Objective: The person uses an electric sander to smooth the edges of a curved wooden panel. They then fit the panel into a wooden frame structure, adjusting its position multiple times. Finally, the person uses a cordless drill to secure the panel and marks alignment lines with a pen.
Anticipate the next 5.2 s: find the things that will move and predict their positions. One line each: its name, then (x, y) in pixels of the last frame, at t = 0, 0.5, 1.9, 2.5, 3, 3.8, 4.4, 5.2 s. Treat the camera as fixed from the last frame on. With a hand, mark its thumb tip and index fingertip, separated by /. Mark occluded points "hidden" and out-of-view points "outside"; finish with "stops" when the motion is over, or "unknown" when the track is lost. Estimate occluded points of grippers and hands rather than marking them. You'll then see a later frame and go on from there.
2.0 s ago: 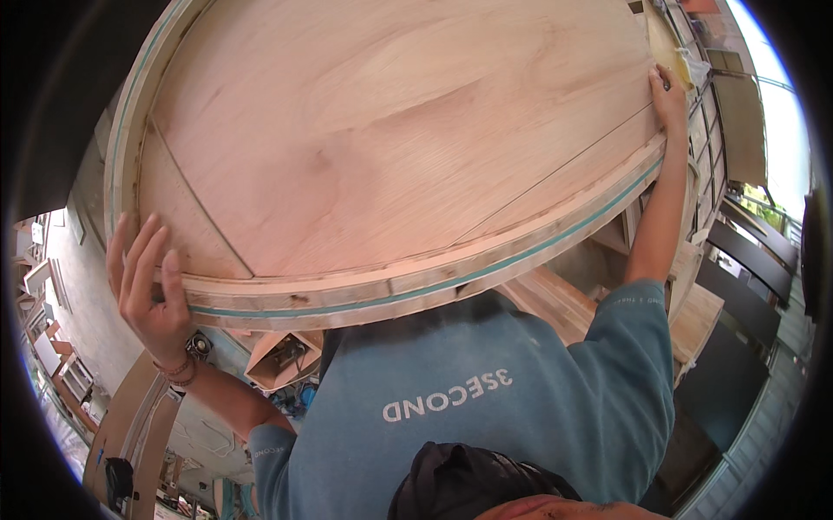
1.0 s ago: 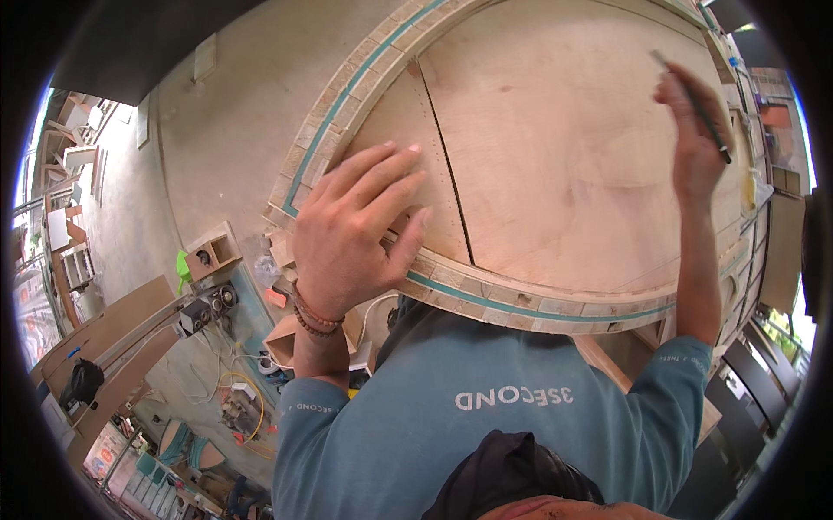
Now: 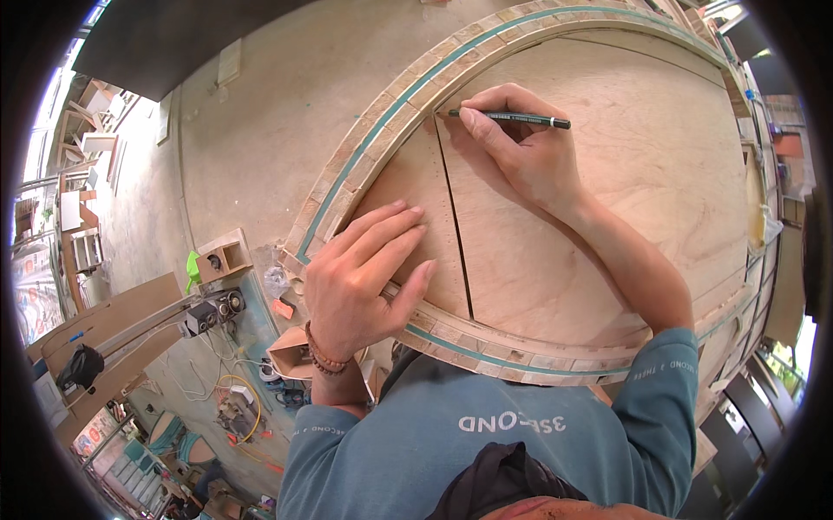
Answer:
dark green pencil: (510, 117) (511, 120) (514, 109) (514, 97) (515, 94) (513, 91) (516, 93) (565, 79)
left hand: (419, 264)/(418, 234) (418, 265)/(418, 234) (414, 242)/(412, 227) (410, 238)/(408, 225) (407, 236)/(401, 223) (404, 235)/(399, 219) (404, 234)/(400, 221) (457, 172)/(425, 119)
right hand: (469, 116)/(470, 117) (470, 120)/(470, 118) (477, 110)/(475, 110) (477, 102)/(476, 98) (477, 100)/(476, 97) (477, 97)/(477, 95) (485, 93)/(483, 97) (552, 67)/(521, 79)

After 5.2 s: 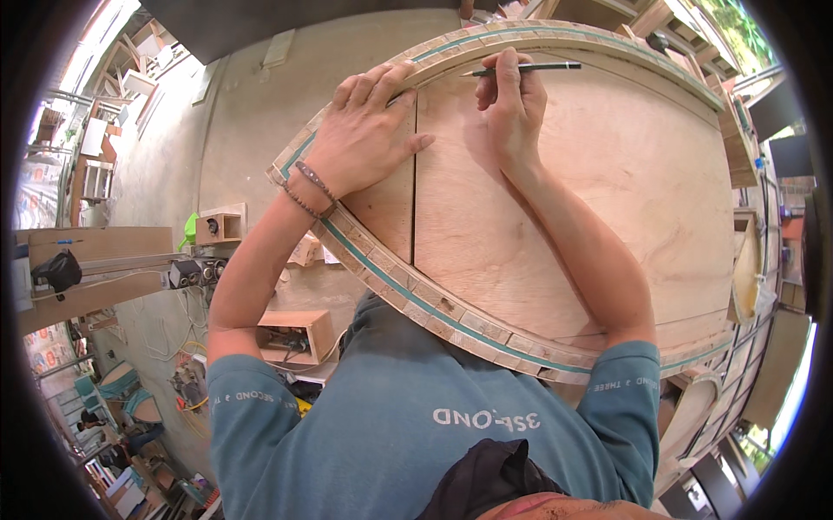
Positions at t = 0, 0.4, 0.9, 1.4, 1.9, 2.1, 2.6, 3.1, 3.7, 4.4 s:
dark green pencil: (523, 68) (519, 68) (518, 69) (514, 67) (512, 68) (512, 68) (477, 85) (482, 89) (480, 92) (475, 93)
left hand: (426, 136)/(410, 94) (419, 135)/(408, 98) (415, 134)/(410, 94) (416, 133)/(401, 115) (413, 133)/(386, 130) (419, 148)/(408, 141) (486, 361)/(551, 346) (498, 364)/(538, 358) stops
right hand: (510, 55)/(488, 67) (503, 55)/(479, 71) (501, 54)/(476, 71) (495, 54)/(473, 71) (493, 54)/(471, 73) (491, 54)/(470, 71) (443, 84)/(444, 80) (443, 88)/(444, 90) (439, 94)/(441, 94) (439, 94)/(440, 90)

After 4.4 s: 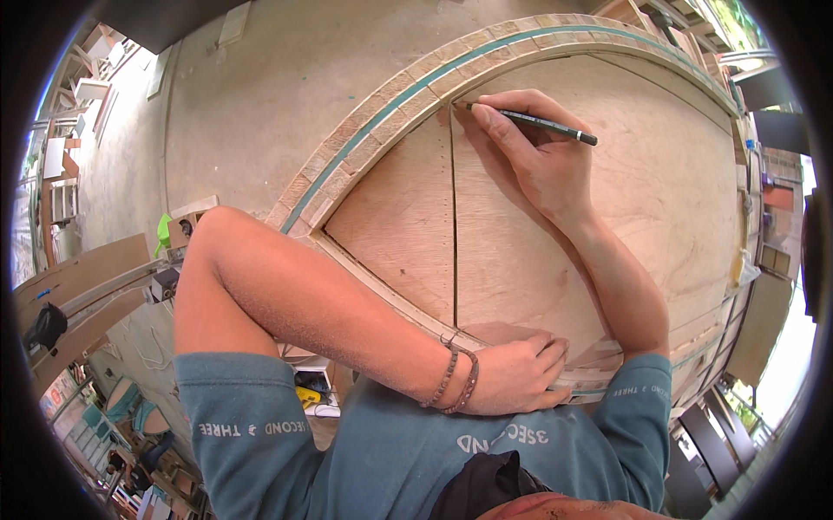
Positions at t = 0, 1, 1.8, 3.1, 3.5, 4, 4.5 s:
dark green pencil: (531, 121) (531, 120) (530, 119) (531, 118) (532, 118) (542, 110) (561, 102)
right hand: (483, 117)/(482, 109) (483, 115)/(482, 109) (484, 115)/(482, 108) (483, 113)/(480, 109) (485, 113)/(481, 108) (490, 108)/(490, 105) (518, 90)/(506, 102)

